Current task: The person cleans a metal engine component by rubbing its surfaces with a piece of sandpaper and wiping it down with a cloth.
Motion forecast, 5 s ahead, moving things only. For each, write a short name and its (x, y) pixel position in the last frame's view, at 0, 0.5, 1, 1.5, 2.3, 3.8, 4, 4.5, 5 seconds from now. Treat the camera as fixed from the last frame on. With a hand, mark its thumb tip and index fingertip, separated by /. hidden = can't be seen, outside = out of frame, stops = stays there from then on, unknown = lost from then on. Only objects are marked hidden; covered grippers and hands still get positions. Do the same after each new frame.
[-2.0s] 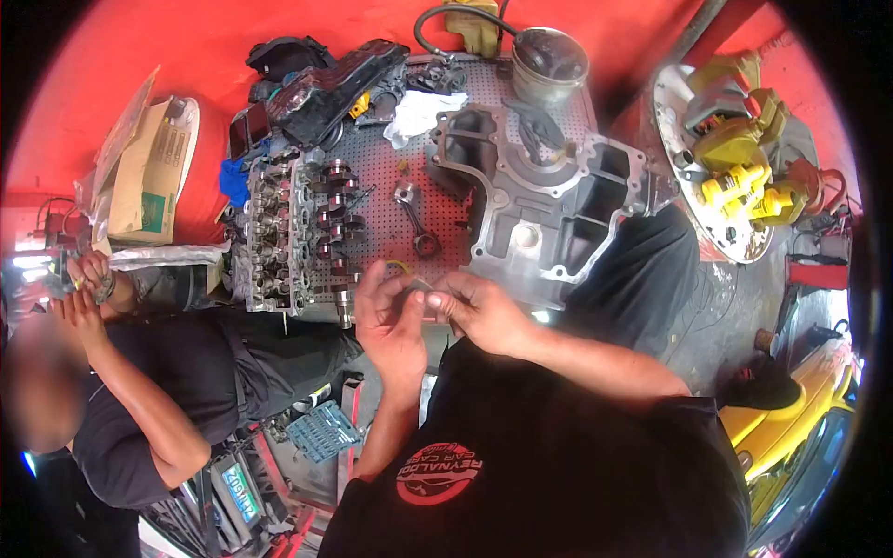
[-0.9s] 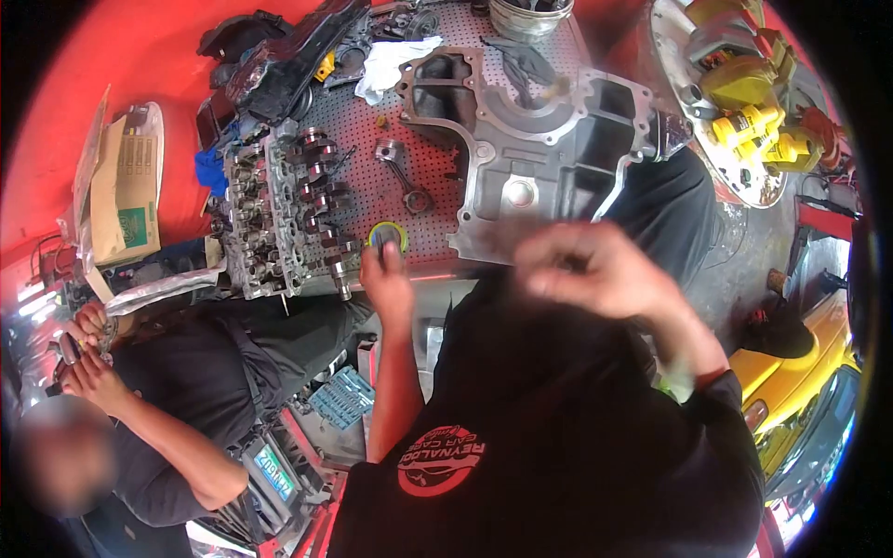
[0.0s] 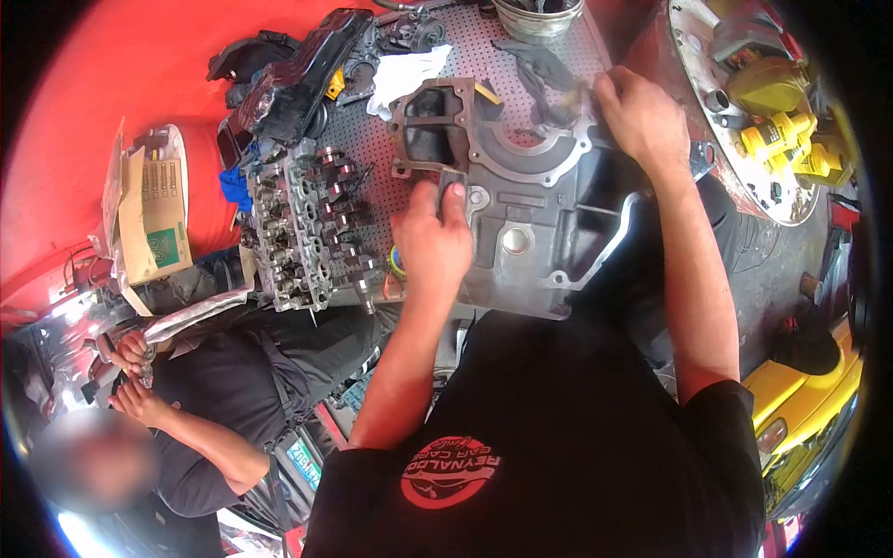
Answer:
small gray piece of sandpaper: (451, 186) (454, 192) (429, 174) (407, 165) (428, 169) (432, 239) (437, 232) (442, 231) (373, 201)
left hand: (455, 185)/(440, 195) (456, 186)/(439, 208) (446, 175)/(432, 189) (427, 168)/(416, 185) (445, 169)/(433, 189) (435, 247)/(436, 250) (441, 241)/(438, 248) (450, 239)/(441, 246) (381, 208)/(385, 214)
right hand: (599, 74)/(615, 80) (598, 75)/(614, 84) (600, 78)/(615, 88) (600, 78)/(617, 92) (602, 79)/(617, 92) (457, 224)/(446, 161) (489, 221)/(477, 192) (482, 161)/(469, 97) (448, 172)/(454, 113)

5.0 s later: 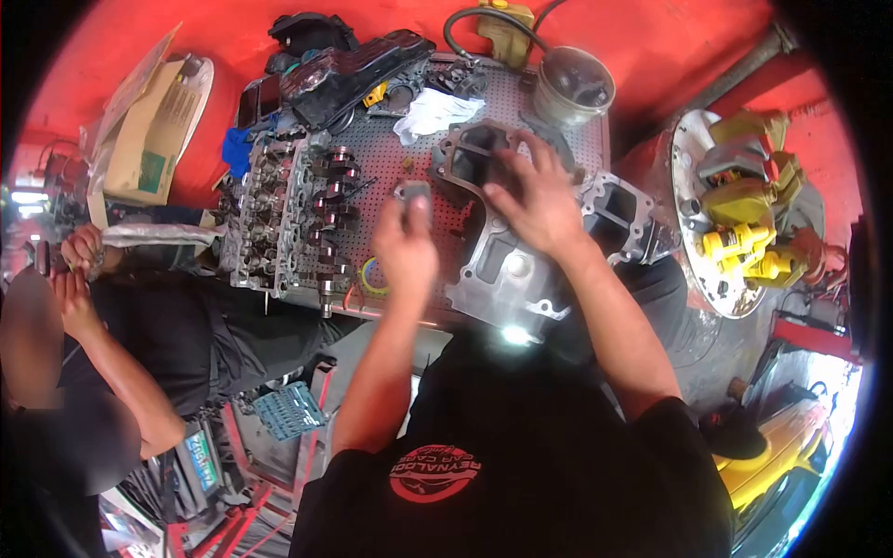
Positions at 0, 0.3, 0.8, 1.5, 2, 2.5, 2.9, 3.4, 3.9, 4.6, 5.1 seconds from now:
small gray piece of sandpaper: (414, 194) (434, 143) (430, 142) (440, 127) (432, 140) (468, 119) (469, 122) (463, 117) (363, 234) (504, 273) hidden
left hand: (422, 201)/(417, 209) (440, 150)/(428, 156) (441, 147)/(421, 150) (454, 126)/(440, 119) (449, 138)/(436, 133) (478, 122)/(453, 99) (476, 123)/(467, 125) (464, 121)/(452, 119) (369, 231)/(371, 235) (516, 284)/(501, 271) (524, 290)/(511, 276)
right hand: (489, 192)/(507, 151) (482, 189)/(517, 130) (484, 188)/(512, 137) (486, 191)/(513, 145) (485, 187)/(511, 145) (485, 191)/(512, 146) (488, 191)/(512, 150) (486, 190)/(511, 149) (481, 189)/(511, 145) (493, 182)/(512, 135) (542, 172)/(542, 147)

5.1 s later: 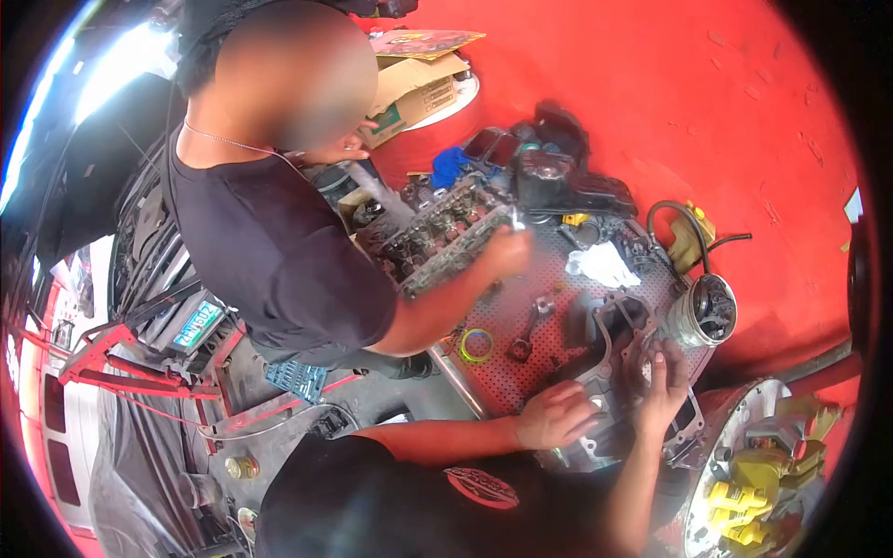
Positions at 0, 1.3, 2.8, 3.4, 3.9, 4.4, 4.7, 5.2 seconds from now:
small gray piece of sandpaper: hidden (585, 424) hidden hidden hidden hidden (587, 423) (596, 388)

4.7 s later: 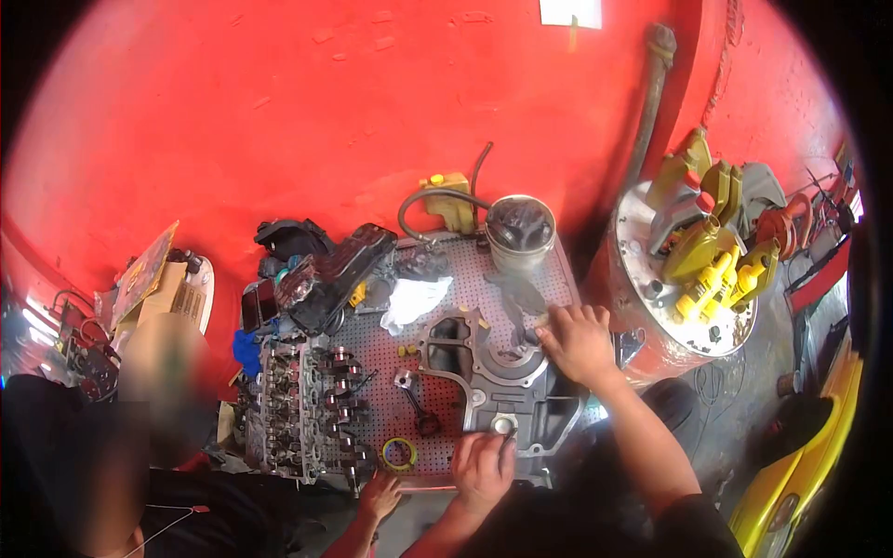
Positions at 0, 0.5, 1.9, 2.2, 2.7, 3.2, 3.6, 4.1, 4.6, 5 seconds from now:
small gray piece of sandpaper: (507, 446) (476, 428) hidden hidden hidden (438, 333) (451, 320) (454, 311) (437, 306) (457, 315)
left hand: (511, 443)/(501, 436) (484, 426)/(472, 419) (525, 440)/(520, 428) (520, 437)/(512, 424) (493, 412)/(483, 409) (448, 332)/(438, 333) (457, 317)/(447, 320) (458, 311)/(449, 313) (447, 311)/(437, 311) (462, 315)/(450, 314)
right hand: (539, 333)/(556, 312) (546, 331)/(559, 314) (508, 269)/(518, 229) (569, 299)/(578, 286) (564, 308)/(573, 314) stops

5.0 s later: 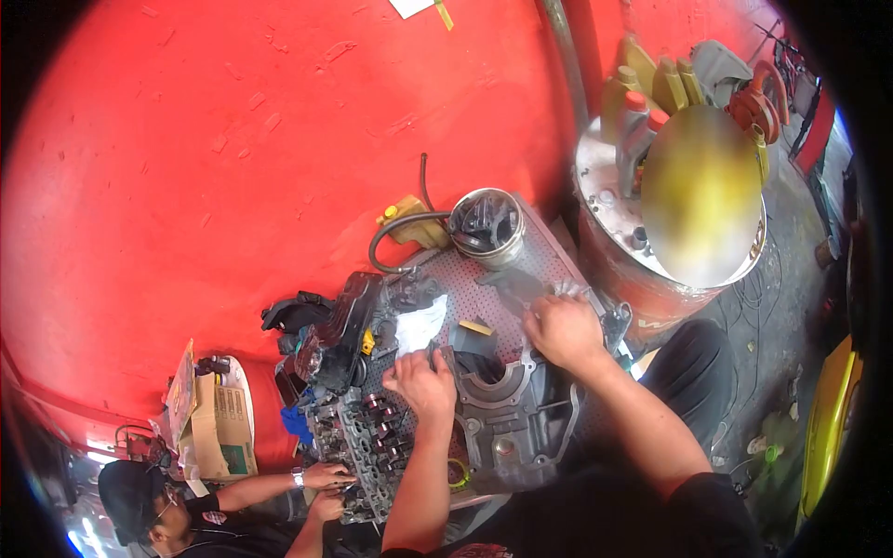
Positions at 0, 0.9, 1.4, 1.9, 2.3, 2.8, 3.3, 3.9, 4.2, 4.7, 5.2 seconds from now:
left hand: (436, 353)/(425, 355) (523, 459)/(512, 455) (527, 456)/(516, 454) (526, 456)/(513, 453) (525, 456)/(513, 453) (523, 456)/(512, 453) (521, 463)/(509, 460) (524, 464)/(514, 461) (527, 459)/(518, 457) (522, 467)/(512, 464) (523, 465)/(512, 465)
right hand: (529, 318)/(542, 317) (526, 317)/(542, 320) (525, 318)/(539, 318) (524, 318)/(538, 317) (523, 319)/(537, 317) (519, 320)/(536, 315) (519, 334)/(527, 309) (427, 432)/(417, 404) (441, 420)/(416, 399) (432, 420)/(415, 406) (438, 387)/(411, 369)

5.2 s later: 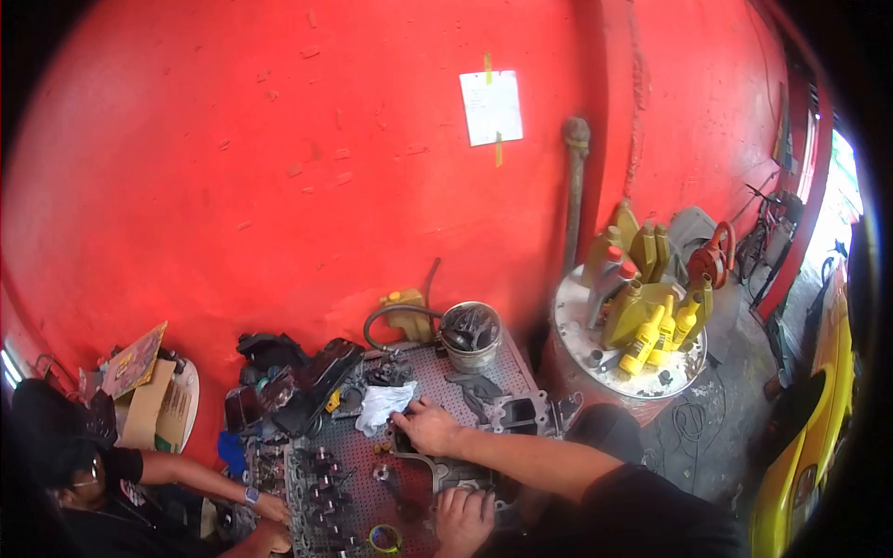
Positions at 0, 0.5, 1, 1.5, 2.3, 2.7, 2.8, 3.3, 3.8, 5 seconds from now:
small gray piece of sandpaper: hidden hidden (415, 482) (378, 436) (381, 430) (383, 425) (386, 430) (388, 432) (383, 424) (377, 435)
left hand: (492, 495)/(482, 496) (487, 496)/(478, 493) (421, 477)/(410, 473) (383, 435)/(383, 437) (387, 427)/(382, 429) (391, 421)/(379, 420) (392, 422)/(381, 420) (392, 423)/(392, 426) (389, 424)/(378, 422) (380, 432)/(379, 444)
right hand: (416, 436)/(396, 416) (415, 410)/(408, 397) (512, 397)/(524, 392) (507, 397)/(523, 394) (506, 398)/(525, 399) (507, 398)/(522, 395) (509, 396)/(523, 393) (508, 396)/(523, 392) (507, 399)/(525, 399) (508, 400)/(526, 400)

